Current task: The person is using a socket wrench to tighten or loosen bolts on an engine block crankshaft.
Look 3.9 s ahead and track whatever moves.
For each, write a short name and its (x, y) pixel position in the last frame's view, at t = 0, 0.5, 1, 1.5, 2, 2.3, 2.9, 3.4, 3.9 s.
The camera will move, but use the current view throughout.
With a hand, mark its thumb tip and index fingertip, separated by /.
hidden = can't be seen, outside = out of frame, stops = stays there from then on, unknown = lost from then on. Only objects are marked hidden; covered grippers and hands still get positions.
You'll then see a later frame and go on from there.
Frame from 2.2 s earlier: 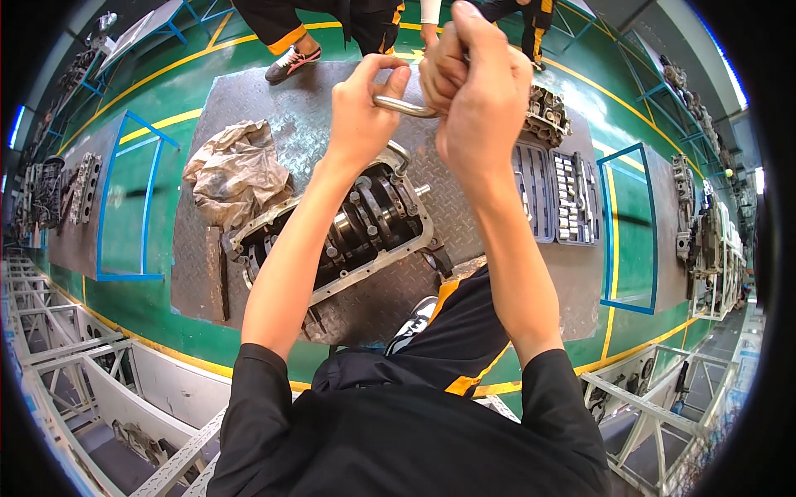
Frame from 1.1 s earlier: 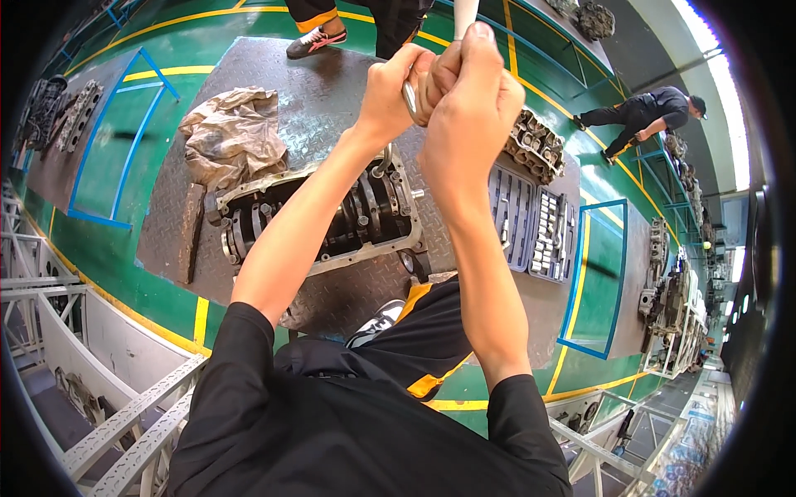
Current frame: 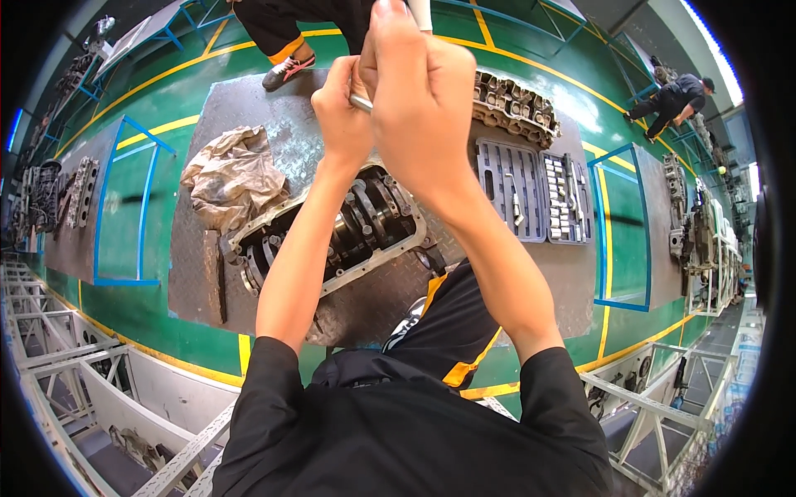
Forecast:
chrome speed-handle socket wrench: (361, 103) (361, 108) (359, 115) (362, 118) (369, 123) (363, 127) (407, 132) (410, 147) (419, 130)
left hand: (378, 64)/(369, 64) (368, 68)/(366, 74) (360, 76)/(362, 81) (354, 86)/(353, 94) (370, 108)/(369, 114) (368, 115)/(368, 118) (432, 145)/(438, 153) (463, 148)/(462, 141) (463, 135)/(474, 131)
right hand: (384, 15)/(393, 90) (407, 14)/(391, 82) (406, 21)/(392, 89) (419, 10)/(403, 72) outside/(399, 56) outside/(389, 55) (383, 3)/(387, 53) (435, 14)/(430, 51) (424, 60)/(420, 97)

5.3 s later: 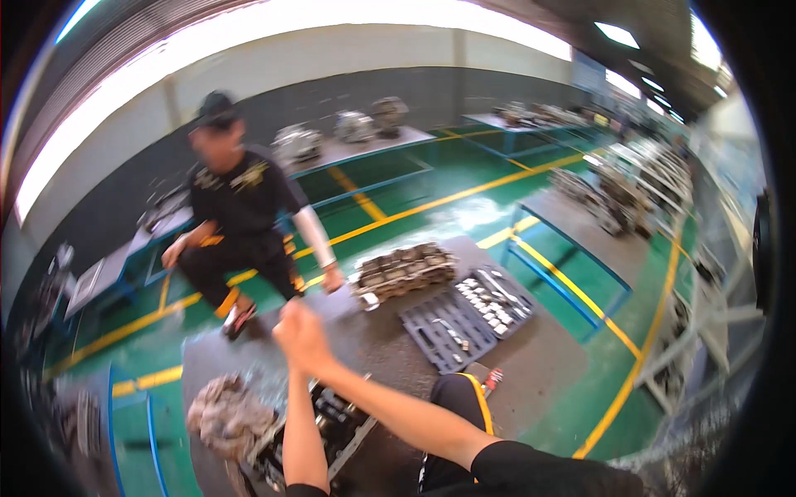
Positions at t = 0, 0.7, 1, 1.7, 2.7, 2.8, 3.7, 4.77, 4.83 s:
chrome speed-handle socket wrench: (296, 350) (283, 347) (299, 377) (295, 341) (345, 350) (338, 365) (300, 322) (311, 317) (339, 319)
left hand: (287, 322)/(293, 325) (295, 339)/(296, 344) (323, 372)/(323, 379) (303, 349)/(309, 348) (369, 348)/(369, 353) (357, 325)/(363, 328) (310, 316)/(316, 321) (322, 323)/(330, 326) (338, 328)/(346, 332)
right hand: (286, 308)/(285, 319) (280, 315)/(282, 330) (268, 316)/(277, 329) (282, 274)/(296, 309) (290, 291)/(303, 322) (293, 293)/(303, 329) (285, 295)/(291, 318) (302, 276)/(322, 292) (300, 270)/(319, 284)

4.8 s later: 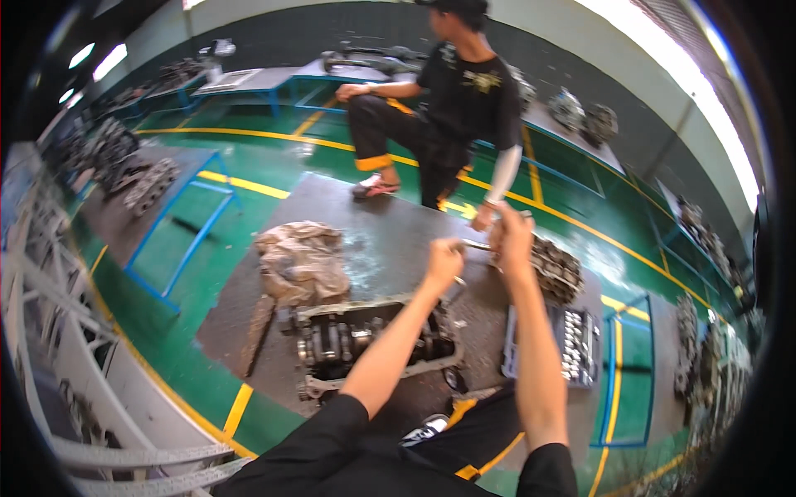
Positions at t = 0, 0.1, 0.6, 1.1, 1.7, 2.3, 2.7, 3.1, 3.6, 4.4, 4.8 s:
chrome speed-handle socket wrench: (468, 244) (490, 264) (463, 291) (462, 250) (469, 282) (480, 269) (469, 260) (470, 257) (471, 277) (504, 288) (460, 244)
left hand: (465, 254)/(470, 262) (475, 269)/(478, 277) (482, 284)/(486, 287) (467, 242)/(465, 245) (498, 261)/(497, 262) (475, 279)/(479, 280) (458, 258)/(461, 261) (482, 264)/(481, 268) (488, 268)/(489, 272) (496, 302)/(497, 301) (472, 231)/(466, 236)
right hand: (498, 207)/(503, 233) (498, 199)/(505, 224) (453, 224)/(456, 246) (486, 211)/(492, 234) (483, 207)/(492, 238) (506, 209)/(516, 238) (484, 215)/(489, 238) (497, 225)/(500, 246) (462, 198)/(467, 215) (507, 220)/(515, 246) (455, 209)/(467, 222)

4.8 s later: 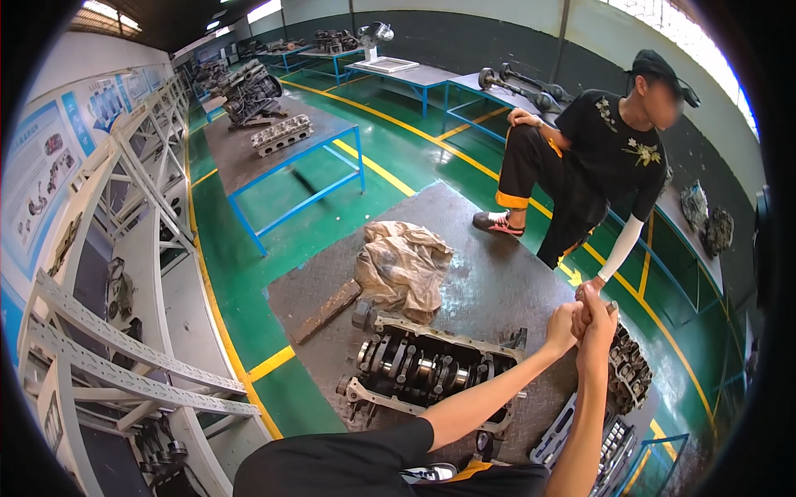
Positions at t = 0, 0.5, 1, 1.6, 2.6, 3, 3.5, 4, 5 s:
chrome speed-handle socket wrench: (573, 324) (574, 342) (586, 334) (553, 390) (531, 404) (535, 419) (551, 401) (539, 387) (572, 406)
left hand: (588, 315)/(580, 317) (592, 315)/(589, 322) (613, 305)/(614, 318) (533, 391)/(534, 402) (525, 408)/(523, 419) (521, 419)/(520, 428) (583, 391)/(578, 394) (578, 390)/(573, 395) (547, 409)/(552, 416)
right hand: (587, 290)/(592, 308) (585, 289)/(591, 301) (645, 272)/(642, 320) (626, 338)/(612, 377) (580, 327)/(571, 359) (604, 352)/(580, 388) (600, 309)/(584, 345) (607, 305)/(593, 332) (630, 374)/(617, 401)

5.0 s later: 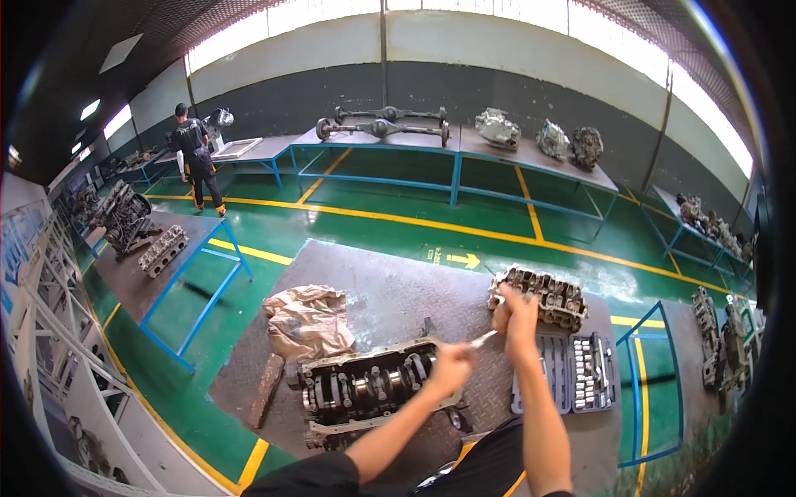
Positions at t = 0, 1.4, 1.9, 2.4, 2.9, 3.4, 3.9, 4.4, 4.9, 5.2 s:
chrome speed-handle socket wrench: (479, 342) (451, 338) (463, 357) (466, 356) (432, 327) (433, 331) (420, 313) (226, 368) (237, 367) (230, 354)
left hand: (467, 359)/(475, 360) (478, 315)/(476, 319) (497, 348)/(498, 355) (518, 351)/(511, 358) (428, 304)/(432, 323) (431, 303)/(431, 320) (428, 296)/(431, 306) (223, 371)/(236, 394) (237, 371)/(251, 393) (248, 351)/(251, 361)
right hand: (502, 287)/(508, 311) (422, 296)/(433, 323) (466, 275)/(466, 301) (474, 269)/(474, 297) (460, 290)/(472, 322) (452, 309)/(460, 340) (441, 261)/(463, 308) (182, 322)/(214, 344) (200, 325)/(221, 346) (212, 307)/(233, 332)

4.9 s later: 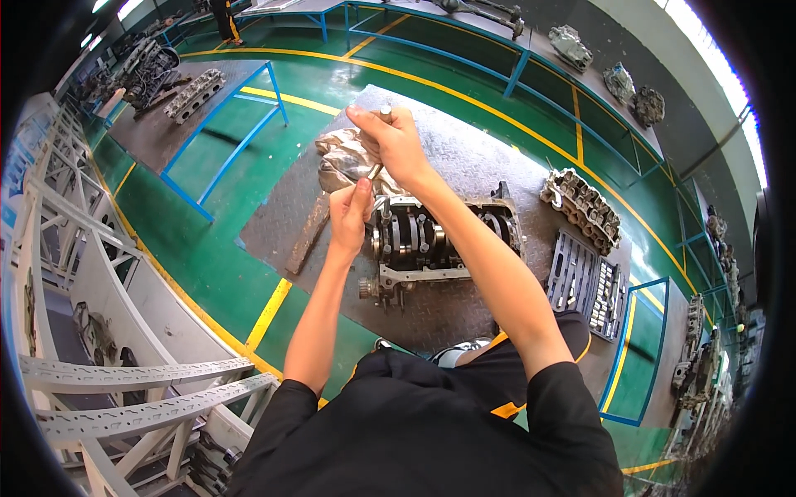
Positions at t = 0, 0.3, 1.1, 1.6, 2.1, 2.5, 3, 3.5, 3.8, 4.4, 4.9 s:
chrome speed-handle socket wrench: (372, 175) (360, 162) (396, 180) (420, 170) (383, 165) (370, 154) (405, 186) (402, 181) (426, 186) (429, 184) (427, 172)
left hand: (360, 183)/(363, 215) (370, 166)/(367, 178) (400, 202)/(398, 217) (436, 184)/(432, 203) (384, 166)/(383, 182) (374, 154)/(372, 172) (428, 198)/(411, 220) (445, 145)/(443, 163) (441, 209)/(433, 220) (451, 210)/(438, 224) (446, 194)/(439, 206)
right hand: (352, 114)/(372, 144) (374, 98)/(393, 131) (390, 112)/(418, 147) (415, 81)/(409, 119) (438, 111)/(432, 143) (414, 103)/(411, 136) (413, 98)/(407, 134) (421, 115)/(411, 149) (437, 103)/(428, 136) (430, 103)/(421, 136) (420, 87)/(416, 118)

